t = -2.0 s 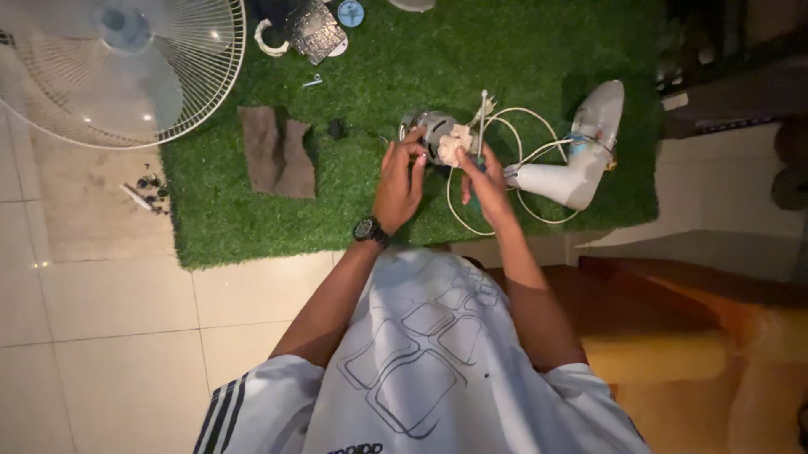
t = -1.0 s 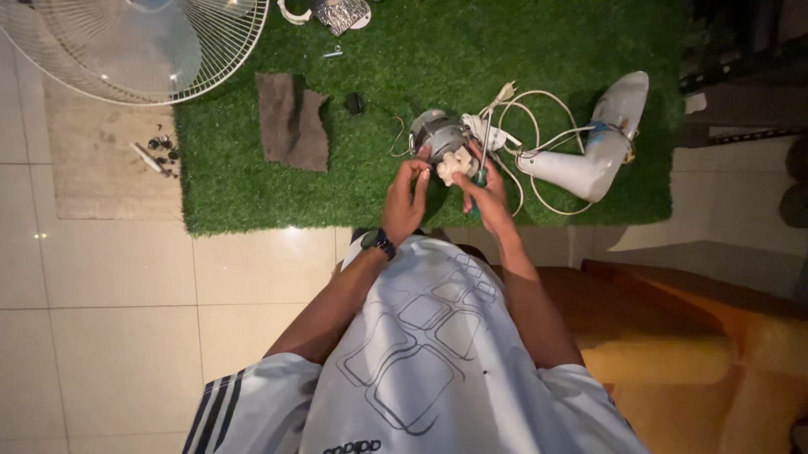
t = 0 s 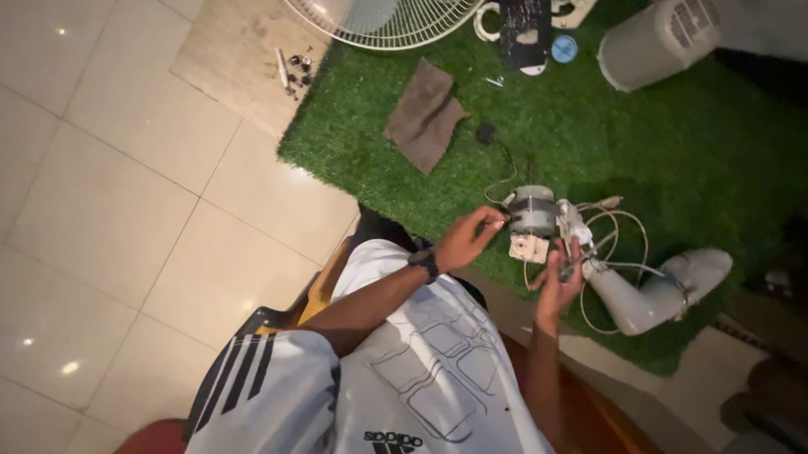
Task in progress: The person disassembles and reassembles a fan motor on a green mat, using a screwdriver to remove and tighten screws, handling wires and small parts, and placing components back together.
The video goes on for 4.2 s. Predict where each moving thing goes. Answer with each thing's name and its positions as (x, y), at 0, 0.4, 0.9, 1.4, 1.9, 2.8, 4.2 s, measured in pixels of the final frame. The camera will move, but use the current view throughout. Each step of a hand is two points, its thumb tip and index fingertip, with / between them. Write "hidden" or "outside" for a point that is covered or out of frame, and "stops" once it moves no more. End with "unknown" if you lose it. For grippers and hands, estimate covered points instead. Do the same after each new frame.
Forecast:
green-handled screwdriver: (567, 259) (612, 219) (366, 94) (321, 52) (327, 64) stops
small metal screw: hidden hidden hidden hidden hidden (306, 97) (285, 88)
small metal screw: (505, 219) hidden hidden hidden hidden hidden (245, 62)
left hand: (498, 226)/(500, 219) (353, 148)/(359, 149) (247, 96)/(251, 98) (246, 95)/(249, 95) (248, 98)/(248, 98) (255, 94)/(255, 91) (243, 70)/(240, 57)
right hand: (554, 252)/(574, 236) (597, 200)/(600, 197) (369, 130)/(380, 105) (296, 89)/(294, 74) (302, 87)/(300, 79) (311, 94)/(313, 92) (291, 96)/(296, 86)

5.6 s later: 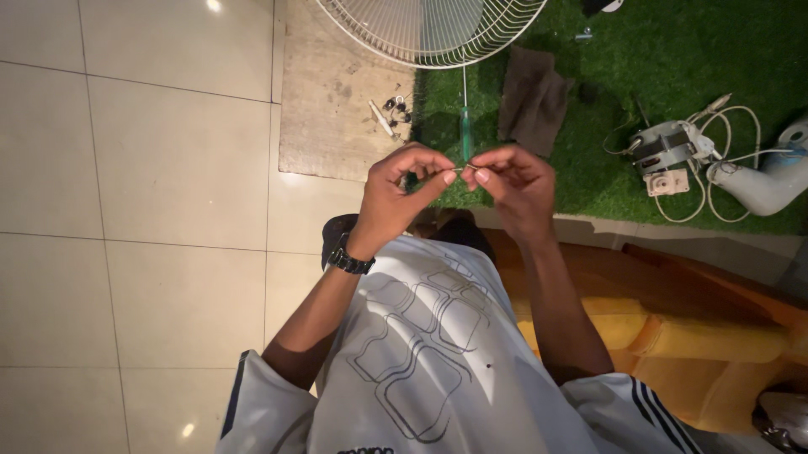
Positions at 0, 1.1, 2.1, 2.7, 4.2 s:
grey fan motor with white gearbox: (663, 154) (663, 154) (663, 154) (663, 154) (735, 218)
small metal screw: (468, 166) (470, 157) (445, 177) (435, 171) hidden
small metal screw: (454, 169) (401, 132) hidden hidden hidden
left hand: (449, 176)/(447, 167) (396, 136)/(399, 134) (381, 147)/(386, 138) (420, 176)/(421, 161) (632, 213)/(689, 207)
right hand: (479, 172)/(479, 160) (478, 162)/(476, 153) (449, 177)/(446, 172) (448, 178)/(439, 169) (623, 253)/(612, 245)

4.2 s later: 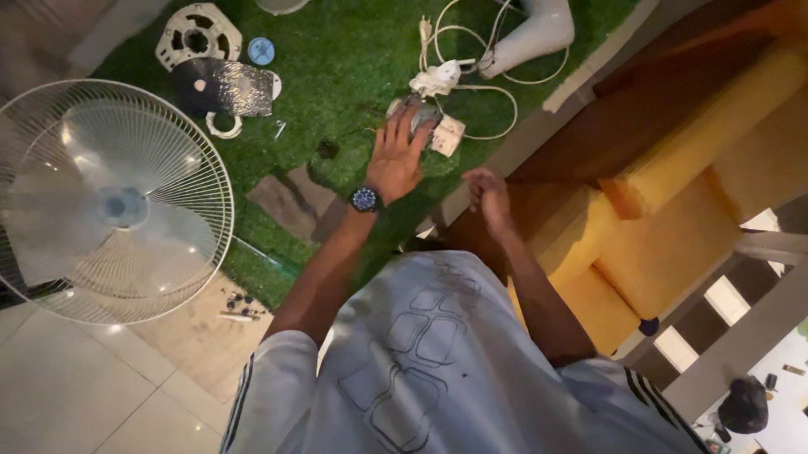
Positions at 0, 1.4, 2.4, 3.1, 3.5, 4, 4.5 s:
grey fan motor with white gearbox: (423, 124) (435, 65) (430, 63) (433, 67) (439, 74) (424, 78) (416, 77)
white plastic pivot bracket with cord: (437, 79) hidden hidden hidden (455, 66) (437, 53) (437, 53)
left hand: (417, 170)/(430, 121) (443, 102)/(420, 47) (440, 100)/(414, 43) (443, 104)/(417, 44) (445, 110)/(441, 36) (433, 110)/(418, 41) (427, 108)/(404, 40)
right hand: (478, 175)/(466, 179) (458, 49)/(469, 83) (444, 64)/(448, 67) (441, 78)/(452, 74) (444, 82)/(451, 78) (482, 108)/(473, 100) (460, 102)/(458, 97)

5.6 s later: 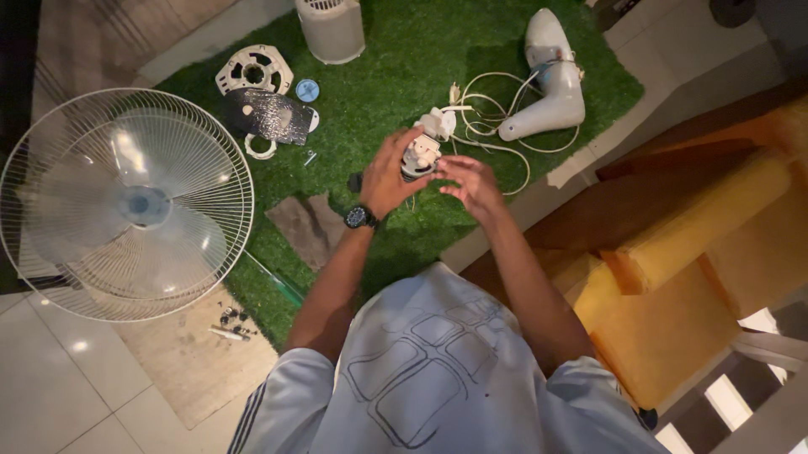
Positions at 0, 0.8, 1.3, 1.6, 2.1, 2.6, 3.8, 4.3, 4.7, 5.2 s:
grey fan motor with white gearbox: (419, 155) (421, 156) (423, 156) (422, 154) (423, 152) (423, 153) (414, 144) (424, 160) (430, 175) (450, 187)
left hand: (430, 178)/(418, 128) (435, 178)/(419, 128) (434, 179)/(420, 128) (435, 180)/(419, 127) (431, 178)/(419, 124) (433, 178)/(421, 125) (427, 173)/(409, 114) (436, 182)/(417, 132) (440, 199)/(434, 158) (451, 217)/(459, 184)
right hand: (443, 164)/(440, 162) (443, 164)/(441, 161) (443, 163)/(442, 162) (439, 163)/(438, 163) (441, 161)/(445, 160) (441, 166)/(444, 160) (431, 232)/(436, 234) (471, 200)/(467, 200) (502, 142)/(503, 146) (472, 116)/(473, 118)

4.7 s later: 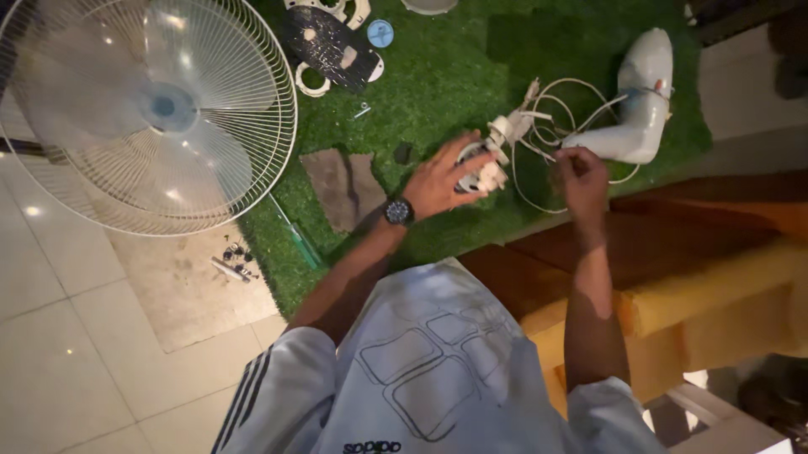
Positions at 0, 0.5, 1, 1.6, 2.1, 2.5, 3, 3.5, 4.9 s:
grey fan motor with white gearbox: (480, 170) (494, 188) (487, 185) (483, 181) (495, 150) stops
green-handled screwdriver: (295, 231) (295, 231) (295, 231) (261, 270) (572, 200) (530, 178) (527, 177) (531, 184) (523, 188)
left hand: (481, 196)/(492, 154) (484, 217)/(508, 189) (481, 217)/(501, 187) (480, 210)/(497, 173) (496, 178)/(499, 118) (501, 177)/(498, 116) (495, 177)/(501, 121) (494, 181)/(496, 119) (494, 180)/(494, 115)
right hand: (559, 156)/(558, 160) (543, 122)/(541, 124) (302, 252)/(290, 254) (290, 261)/(259, 244) (543, 190)/(555, 181) (509, 171)/(518, 163) (509, 167)/(517, 163) (514, 173)/(522, 162) (500, 182)/(509, 170)

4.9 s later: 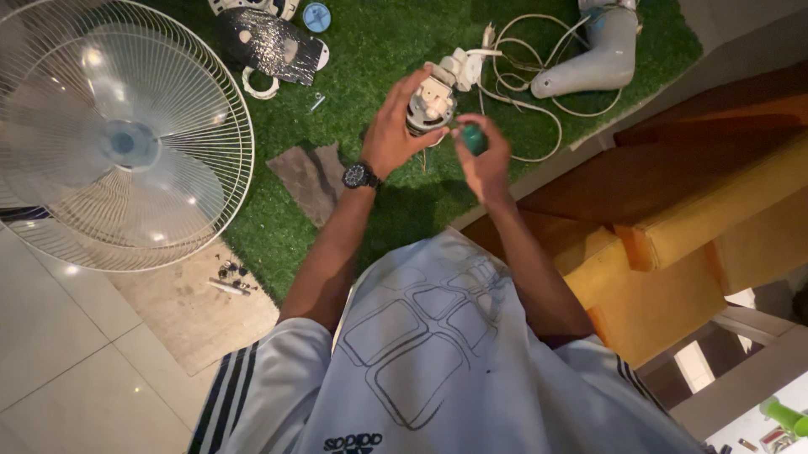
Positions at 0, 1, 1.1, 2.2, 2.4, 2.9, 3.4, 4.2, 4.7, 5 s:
grey fan motor with white gearbox: (429, 106) (421, 93) (423, 92) (424, 110) (415, 105) (391, 90) (392, 91) (439, 122) stops
green-handled screwdriver: (471, 137) (493, 161) (492, 160) (493, 152) (485, 127) stops
left hand: (444, 137)/(423, 68) (434, 128)/(411, 54) (431, 125)/(409, 52) (432, 144)/(409, 78) (424, 135)/(393, 63) (405, 102)/(357, 50) (405, 102)/(361, 47) (456, 149)/(438, 93) stops
right hand: (454, 138)/(459, 123) (492, 139)/(503, 139) (491, 138)/(503, 138) (504, 145)/(522, 128) (529, 143)/(538, 130) (478, 173)/(481, 159) (474, 167)/(476, 154) (482, 137)/(480, 133) (471, 137)/(470, 131) (467, 141)/(469, 135)

